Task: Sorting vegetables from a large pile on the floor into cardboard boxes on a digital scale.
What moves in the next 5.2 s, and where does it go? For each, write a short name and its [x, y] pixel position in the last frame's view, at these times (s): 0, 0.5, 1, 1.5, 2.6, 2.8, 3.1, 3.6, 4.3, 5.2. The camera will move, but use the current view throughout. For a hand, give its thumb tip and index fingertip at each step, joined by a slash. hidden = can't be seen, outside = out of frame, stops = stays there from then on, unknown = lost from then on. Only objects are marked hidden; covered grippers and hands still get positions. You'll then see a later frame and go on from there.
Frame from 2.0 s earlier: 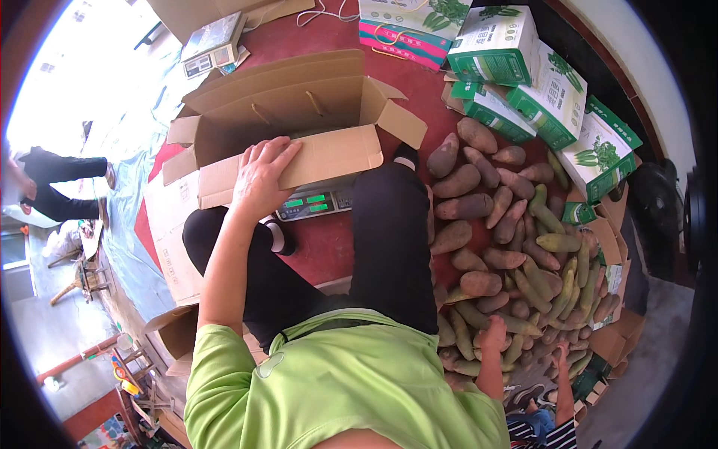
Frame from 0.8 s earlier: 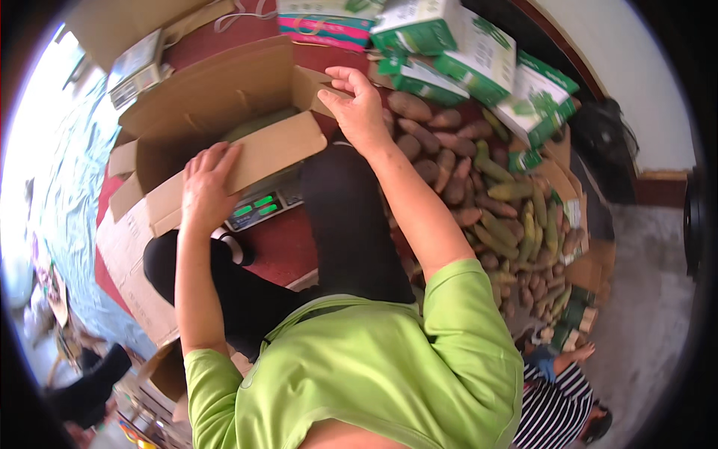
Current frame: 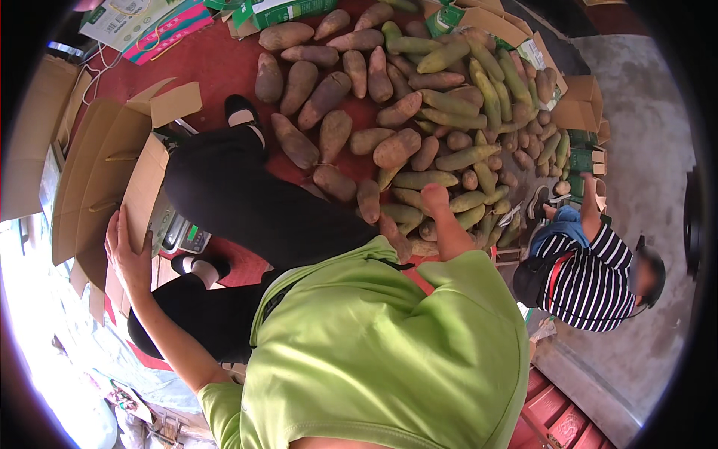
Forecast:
long green radish: [467, 201] [467, 201] [467, 201] [462, 181] [230, 46] [153, 102] [131, 188] stops
right hand: [423, 189]/[424, 189] [451, 207]/[449, 202] [450, 208]/[448, 204] [445, 187]/[445, 179] [283, 10]/outside [137, 72]/[140, 60] [159, 97]/[161, 89] [384, 167]/[383, 169] [443, 187]/[453, 181] [441, 184]/[451, 181]

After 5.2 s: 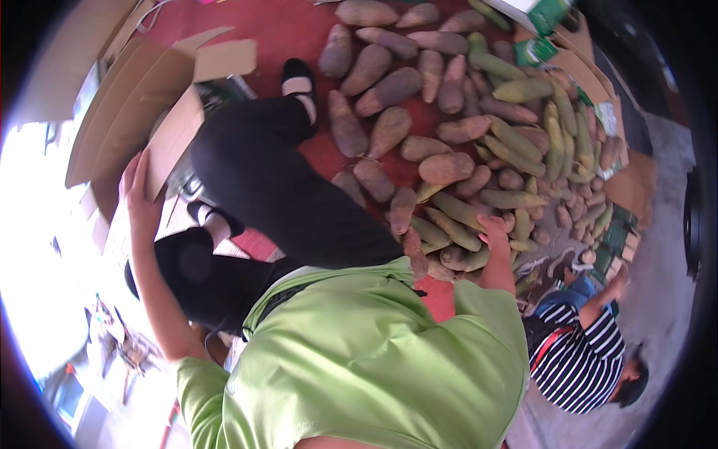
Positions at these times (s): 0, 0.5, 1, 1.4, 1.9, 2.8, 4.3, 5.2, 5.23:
long green radish: [459, 211] [456, 210] [458, 195] [375, 55] [136, 105] hidden hidden [161, 123] [161, 123]
long green radish: [453, 229] [453, 229] [453, 229] [453, 229] [453, 229] [453, 229] [445, 211] [158, 31] [153, 43]
left hand: [159, 185]/[147, 149] [168, 185]/[151, 147] [165, 200]/[148, 173] [163, 201]/[151, 175] [165, 195]/[153, 168] [160, 186]/[146, 155] [164, 192]/[145, 158] stops
right hand: [479, 216]/[489, 217] [477, 215]/[486, 210] [478, 194]/[490, 182] [465, 62]/[475, 42] [132, 81]/[141, 65] [458, 193]/[459, 203] [447, 225]/[452, 201] [134, 72]/[118, 32] [129, 83]/[107, 45]

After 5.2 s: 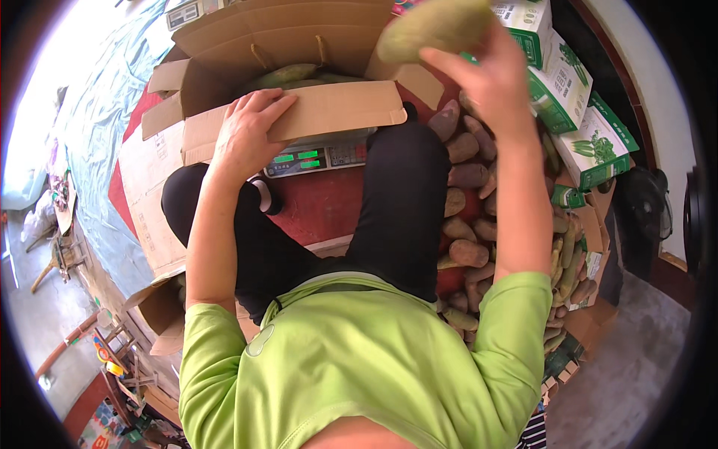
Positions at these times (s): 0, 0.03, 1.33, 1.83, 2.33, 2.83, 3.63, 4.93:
long green radish: [435, 29] [413, 26] [332, 72] stops
plump reddish-brown root vegetable: [468, 254] [468, 254] [468, 254] [477, 239] [483, 200] stops
left hand: [281, 138]/[291, 96] [281, 139]/[291, 97] [268, 115]/[264, 89] stops
right hand: [442, 54]/[452, 10] [419, 48]/[433, 1] [464, 254]/[460, 259] [487, 251]/[482, 251] [429, 250]/[431, 246] [426, 256]/[428, 254] [419, 259]/[418, 261] [425, 251]/[425, 254]

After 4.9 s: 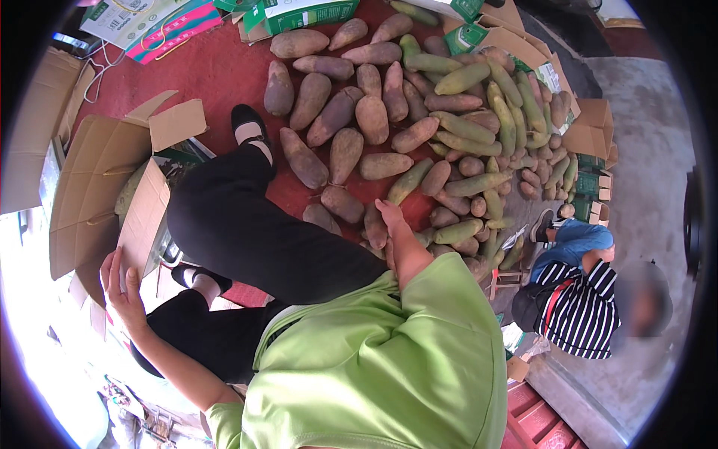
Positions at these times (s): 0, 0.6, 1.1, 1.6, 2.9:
left hand: [129, 265]/[118, 249] [133, 265]/[121, 250] [132, 263]/[121, 248] [135, 266]/[122, 250] [93, 304]/[86, 293]
right hand: [376, 200]/[381, 200] [381, 197]/[382, 199] [388, 194]/[389, 198] [391, 196]/[397, 196] [368, 161]/[373, 151]

